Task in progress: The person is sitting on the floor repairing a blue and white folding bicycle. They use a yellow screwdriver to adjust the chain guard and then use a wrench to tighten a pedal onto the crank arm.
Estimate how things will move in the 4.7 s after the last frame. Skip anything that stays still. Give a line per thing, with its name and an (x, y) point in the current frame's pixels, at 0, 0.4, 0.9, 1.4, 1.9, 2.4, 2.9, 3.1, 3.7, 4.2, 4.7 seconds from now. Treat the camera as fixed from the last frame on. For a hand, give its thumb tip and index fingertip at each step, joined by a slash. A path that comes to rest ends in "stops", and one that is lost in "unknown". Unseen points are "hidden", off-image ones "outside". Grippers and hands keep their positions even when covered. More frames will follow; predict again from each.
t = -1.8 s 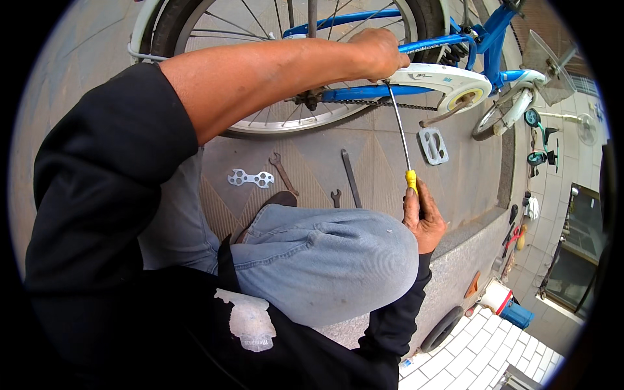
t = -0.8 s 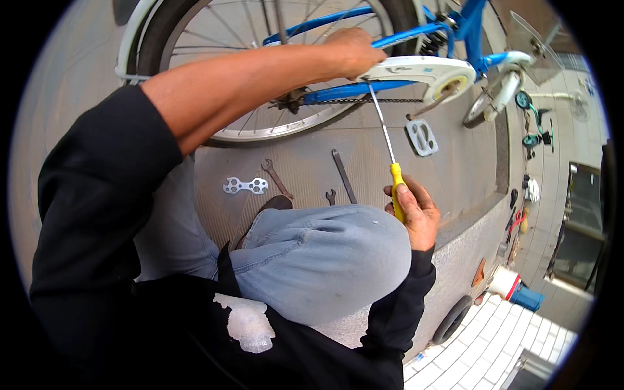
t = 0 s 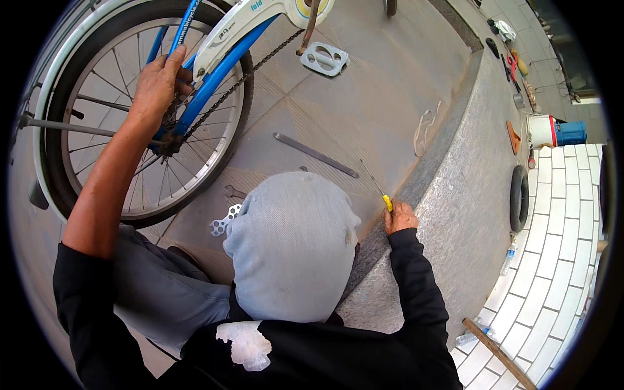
yellow-handled screwdriver: (381, 192) (376, 199) (369, 204) (368, 202) (374, 178) (378, 155) (382, 135) (380, 101) (347, 90) (363, 70) (380, 49)
left hand: (185, 48)/(185, 67) (181, 56)/(176, 82) (176, 68)/(170, 88) (172, 75)/(164, 91) (171, 113)/(146, 97) (167, 74)/(152, 67) (182, 16)/(169, 38) (175, 20)/(171, 47) (185, 24)/(174, 46) (186, 24)/(166, 37) (184, 21)/(172, 29)
right hand: (386, 209)/(393, 199) (384, 219)/(391, 208) (378, 223)/(385, 213) (376, 221)/(381, 211) (372, 218)/(374, 208) (376, 227)/(378, 219) (390, 150)/(393, 145) (389, 116)/(391, 111) (363, 129)/(363, 125) (361, 132)/(359, 129) (412, 61)/(407, 62)

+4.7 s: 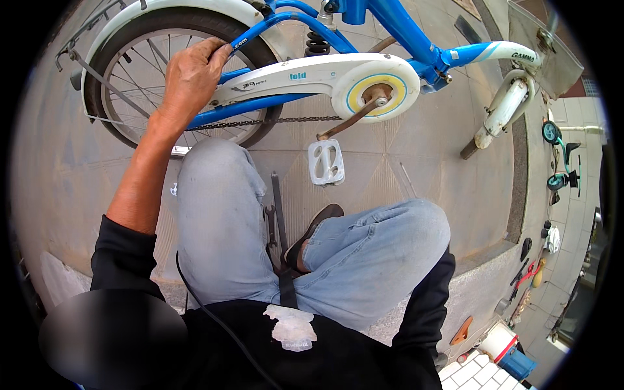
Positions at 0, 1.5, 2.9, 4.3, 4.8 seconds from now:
yellow-handled screwdriver: (409, 181) (351, 169) stops
dark open-ended wrench: (271, 226) (271, 226) (385, 167) (339, 138) (341, 138)
left hand: (226, 50)/(221, 46) (220, 77)/(211, 53) (295, 121)/(281, 98) (329, 167)/(308, 162) (329, 166)/(309, 163)
right hand: (425, 214)/(423, 210) (281, 224)/(286, 224) (389, 176)/(385, 168) (362, 142)/(350, 133) (358, 139)/(358, 129)

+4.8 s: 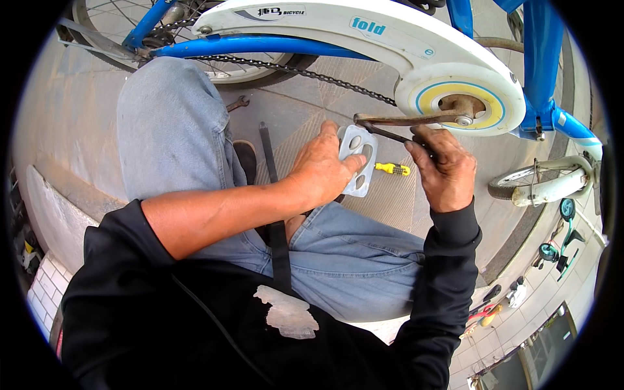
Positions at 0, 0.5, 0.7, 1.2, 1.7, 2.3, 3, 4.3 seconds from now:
dark open-ended wrench: (392, 136) (389, 135) (387, 136) (393, 139) (403, 145) (420, 150) (425, 146) (479, 160)
pale gray pedal with crank arm: (357, 160) (358, 159) (361, 162) (370, 168) (374, 178) (408, 181) (413, 180) (497, 201)
left hand: (359, 158)/(335, 139) (370, 160)/(355, 149) (368, 164)/(351, 151) (369, 155)/(361, 125) (398, 137)/(412, 122) (383, 19)/outside (388, 24)/(392, 1) (385, 25)/(389, 1)
right hand: (412, 147)/(417, 133) (431, 123)/(407, 137) (422, 121)/(401, 141) (426, 120)/(407, 147) (428, 122)/(411, 147) (426, 130)/(428, 150) (423, 120)/(426, 136) (466, 138)/(471, 150)

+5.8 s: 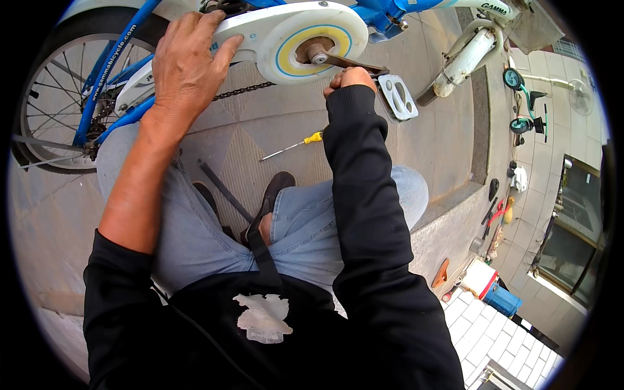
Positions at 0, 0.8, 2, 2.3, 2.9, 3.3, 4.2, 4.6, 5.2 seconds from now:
dark open-ended wrench: (373, 80) (370, 78) (269, 86) (268, 95) (282, 99) (274, 102) (280, 105) (298, 106) (284, 108)
pale gray pedal with crank arm: (397, 97) (398, 98) (234, 116) (238, 128) (262, 138) (261, 138) (286, 138) (293, 138) (291, 137)
left hand: (233, 37)/(220, 15) (239, 42)/(222, 19) (186, 24)/(195, 17) (240, 115)/(207, 92) (266, 134)/(261, 128) (268, 130)/(261, 130) (296, 136)/(286, 134) (302, 136)/(295, 135) (298, 137)/(290, 136)
right hand: (335, 73)/(333, 79) (348, 70)/(338, 72) (294, 90)/(284, 74) (289, 98)/(284, 83) (305, 58)/(292, 73) (318, 54)/(299, 80) (300, 54)/(286, 77) (327, 60)/(315, 78) (295, 69)/(301, 93)

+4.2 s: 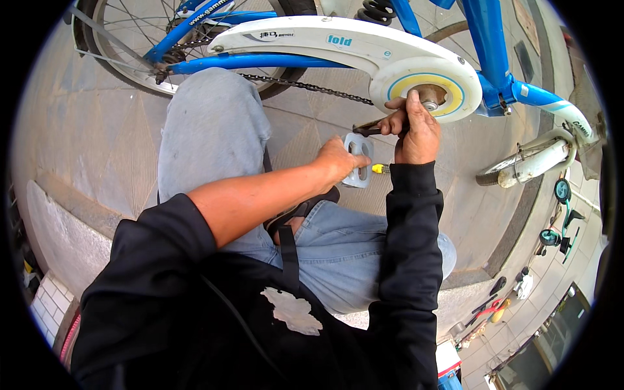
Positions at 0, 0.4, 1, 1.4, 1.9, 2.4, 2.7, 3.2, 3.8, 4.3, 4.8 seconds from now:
dark open-ended wrench: (375, 132) (388, 139) (376, 135) (385, 138) (382, 136) (382, 134) (385, 137) (382, 135) (400, 144) (394, 139) (387, 136)
right hand: (417, 94)/(392, 108) (435, 112)/(416, 122) (404, 105)/(398, 129) (425, 112)/(411, 122) (420, 113)/(411, 118) (422, 109)/(413, 118) (423, 116)/(414, 122) (422, 113)/(412, 121) (446, 134)/(437, 139) (442, 123)/(431, 128) (435, 114)/(420, 123)

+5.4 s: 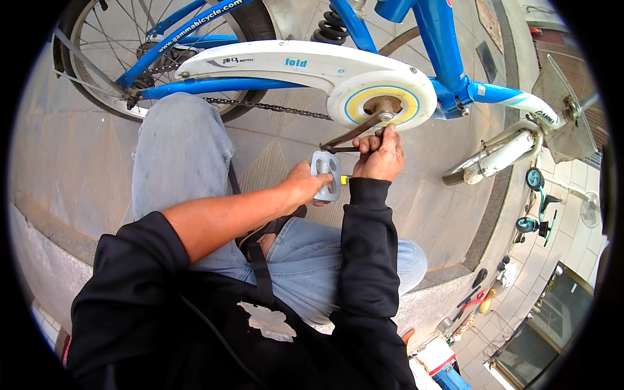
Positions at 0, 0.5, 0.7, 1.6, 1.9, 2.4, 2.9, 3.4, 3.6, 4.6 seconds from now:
pale gray pedal with crank arm: (325, 175) (325, 175) (324, 175) (312, 169) stops
right hand: (395, 127)/(382, 136) (389, 126)/(378, 134) (387, 123)/(376, 130) (355, 132)/(361, 141) (343, 134)/(359, 138) (347, 137)/(355, 141) (350, 137)/(356, 141) (353, 140)/(358, 147) (351, 139)/(360, 145) (351, 135)/(360, 141)

